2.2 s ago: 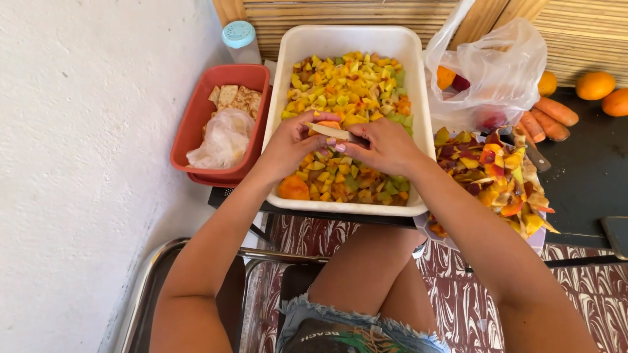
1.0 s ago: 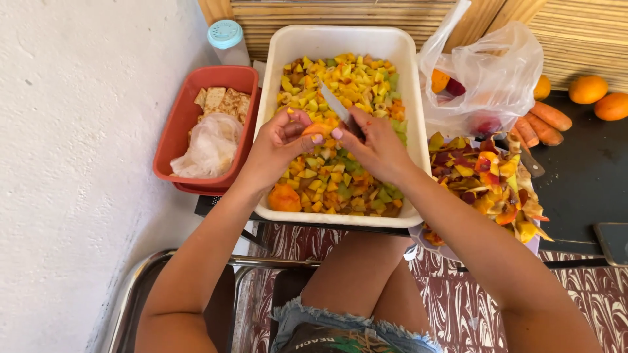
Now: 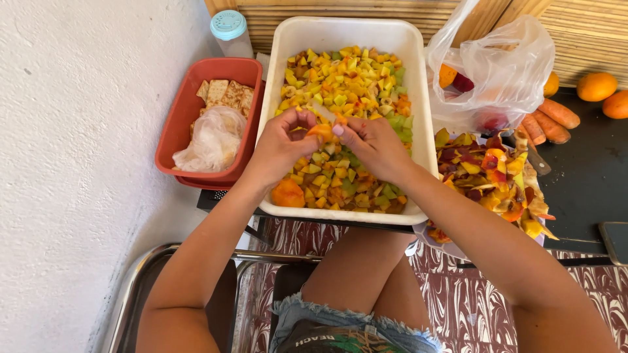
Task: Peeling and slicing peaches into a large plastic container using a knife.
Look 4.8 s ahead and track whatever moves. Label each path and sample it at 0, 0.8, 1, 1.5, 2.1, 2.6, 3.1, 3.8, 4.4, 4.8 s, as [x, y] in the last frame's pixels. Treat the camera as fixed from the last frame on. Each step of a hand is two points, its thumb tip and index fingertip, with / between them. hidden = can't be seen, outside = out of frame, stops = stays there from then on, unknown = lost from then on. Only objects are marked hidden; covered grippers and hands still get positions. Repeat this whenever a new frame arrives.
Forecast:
small paring knife: [328, 115] [318, 123] [330, 116] [318, 123] [316, 122] [313, 124] [347, 116] [333, 111] [311, 139] [324, 157]
peeled peach slice: [320, 131] [325, 133] [322, 134] [321, 137] [333, 125] [328, 129] hidden hidden hidden hidden
peeled peach with pit: [287, 193] [287, 193] [287, 193] [287, 193] [287, 193] [287, 193] [298, 174] [316, 140] [315, 146] [307, 157]
left hand: [319, 142]/[316, 127] [327, 150]/[323, 129] [324, 147]/[320, 128] [328, 148]/[317, 130] [327, 143]/[321, 125] [329, 145]/[321, 130] [305, 196]/[295, 180] [311, 162]/[297, 130] [314, 173]/[300, 145] [337, 172]/[343, 150]
right hand: [338, 124]/[352, 149] [329, 135]/[351, 150] [340, 126]/[354, 148] [332, 131]/[351, 156] [335, 132]/[347, 153] [327, 135]/[349, 152] [361, 98]/[363, 148] [321, 161]/[349, 139] [322, 154]/[348, 160] [331, 161]/[364, 181]

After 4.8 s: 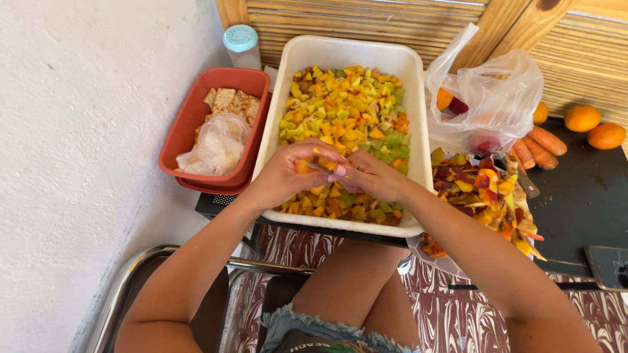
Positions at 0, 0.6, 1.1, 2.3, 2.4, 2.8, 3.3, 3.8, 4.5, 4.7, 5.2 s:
small paring knife: [326, 167] [321, 138] [327, 129] [339, 134] [334, 125] [335, 124] [325, 135] [343, 116] [341, 128] [338, 127] [315, 139]
peeled peach with pit: [310, 165] [308, 154] [303, 153] [310, 141] [311, 138] [326, 143] [315, 145] [318, 142] [327, 151] stops
left hand: [338, 181]/[344, 160] [322, 155]/[311, 147] [323, 149]/[318, 143] [311, 153]/[311, 125] [313, 152]/[313, 124] [326, 160]/[318, 127] [326, 155]/[321, 120] [320, 158]/[312, 129] [331, 168]/[320, 156] [331, 173]/[320, 155] [331, 170]/[312, 139]
right hand: [332, 170]/[362, 192] [331, 145]/[349, 171] [335, 146]/[352, 164] [349, 123]/[359, 167] [344, 126]/[361, 163] [325, 155]/[345, 153] [335, 143]/[357, 170] [351, 118]/[355, 158] [340, 147]/[327, 138] [334, 166]/[329, 142] [330, 166]/[341, 171]

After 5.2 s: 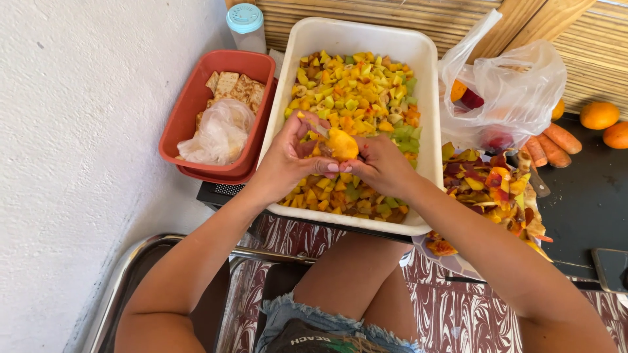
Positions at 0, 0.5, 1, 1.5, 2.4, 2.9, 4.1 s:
small paring knife: [322, 131] [332, 144] [339, 126] [317, 141] [344, 104] [355, 101] [341, 117]
peeled peach with pit: [337, 145] [317, 148] [313, 146] [317, 145] stops
left hand: [339, 165]/[320, 132] [338, 158]/[342, 129] [325, 150]/[323, 124] [330, 155]/[322, 125] [331, 146]/[323, 134] [330, 147]/[315, 137] [332, 149]/[324, 132]
right hand: [337, 161]/[348, 166] [346, 142]/[364, 174] [328, 157]/[350, 145] [332, 151]/[356, 150] [375, 109]/[371, 154] [377, 104]/[373, 144] [355, 123]/[361, 160]

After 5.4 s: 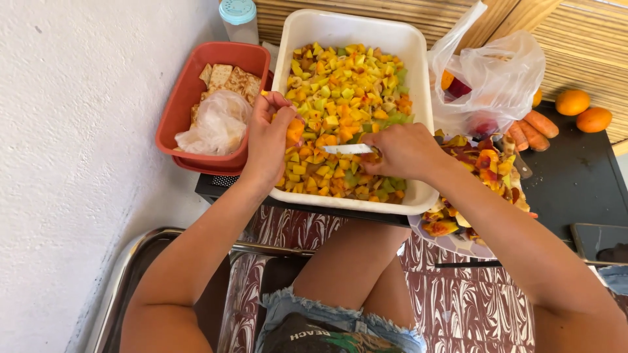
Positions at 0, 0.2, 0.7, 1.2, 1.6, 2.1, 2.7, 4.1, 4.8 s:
small paring knife: [354, 149] [351, 153] [360, 138] [346, 154] [349, 113] [329, 88] [316, 109] [309, 121] [320, 118]
peeled peach with pit: [293, 131] [293, 130] [300, 135] [299, 138] [306, 129] [308, 111] [311, 125] [317, 126] [309, 126]
left hand: [293, 109]/[285, 106] [292, 107]/[285, 106] [298, 116]/[295, 112] [298, 118]/[294, 113] [333, 127]/[323, 113] [320, 121]/[315, 104] [323, 125]/[318, 118] [313, 135]/[323, 105] [324, 131]/[324, 115]
right hand: [366, 166]/[377, 156] [367, 170]/[378, 162] [369, 163]/[380, 147] [355, 176]/[359, 163] [336, 120]/[344, 117] [315, 107]/[331, 118] [321, 117]/[332, 130] [323, 128]/[347, 149] [336, 117]/[351, 150]

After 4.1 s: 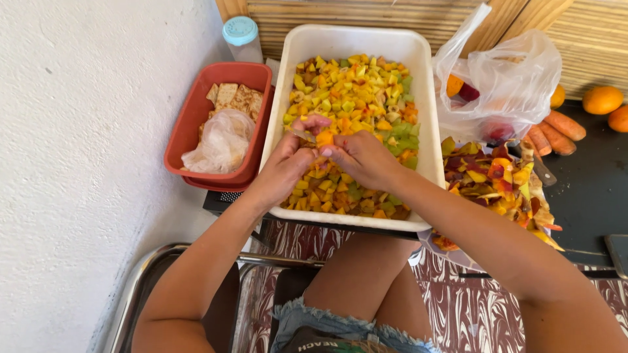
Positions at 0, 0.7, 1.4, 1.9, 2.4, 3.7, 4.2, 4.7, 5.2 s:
small paring knife: [308, 137] [317, 134] [314, 133] [327, 118] [315, 136] [324, 140] [344, 129] [341, 112] [344, 114]
peeled peach with pit: [314, 142] [307, 142] [304, 145] [298, 134] [317, 151] [322, 146] [321, 143] [315, 140] [301, 137]
left hand: [311, 151]/[320, 121] [322, 147]/[322, 130] [324, 150]/[319, 137] [307, 143]/[288, 123] [328, 171]/[302, 139] [332, 151]/[334, 135] [326, 147]/[327, 136] [325, 142]/[319, 132] [316, 131]/[310, 123]
right hand: [322, 144]/[348, 164] [333, 133]/[351, 165] [326, 137]/[352, 157] [336, 130]/[350, 151] [317, 161]/[338, 153] [340, 129]/[366, 165] [354, 120]/[369, 155] [350, 116]/[361, 152] [350, 111]/[361, 145]

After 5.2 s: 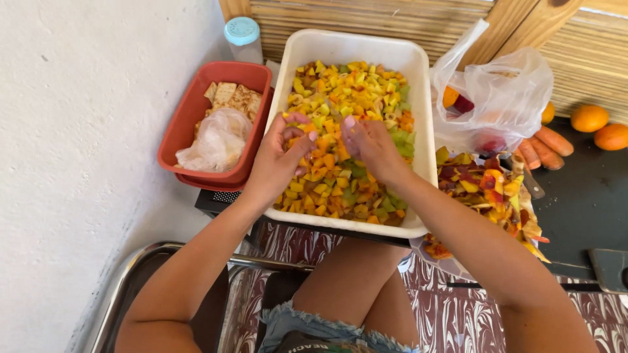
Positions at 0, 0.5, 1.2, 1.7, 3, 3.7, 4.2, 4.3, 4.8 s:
small paring knife: [341, 120] [337, 108] [324, 121] [324, 110] [326, 105] [319, 131] [333, 117] [332, 113] [309, 136]
peeled peach with pit: [297, 140] [314, 132] [308, 134] [320, 133] [323, 136] [320, 145] [319, 137] stops
left hand: [312, 134]/[306, 126] [314, 144]/[312, 119] [319, 142]/[305, 123] [313, 135]/[309, 115] [316, 146]/[313, 127] stops
right hand: [347, 116]/[355, 151] [338, 113]/[356, 150] [336, 131]/[354, 155] [323, 139]/[334, 119] [322, 147]/[345, 142] [335, 134]/[355, 161] [329, 130]/[348, 136] [319, 162]/[345, 142] [324, 144]/[340, 146]

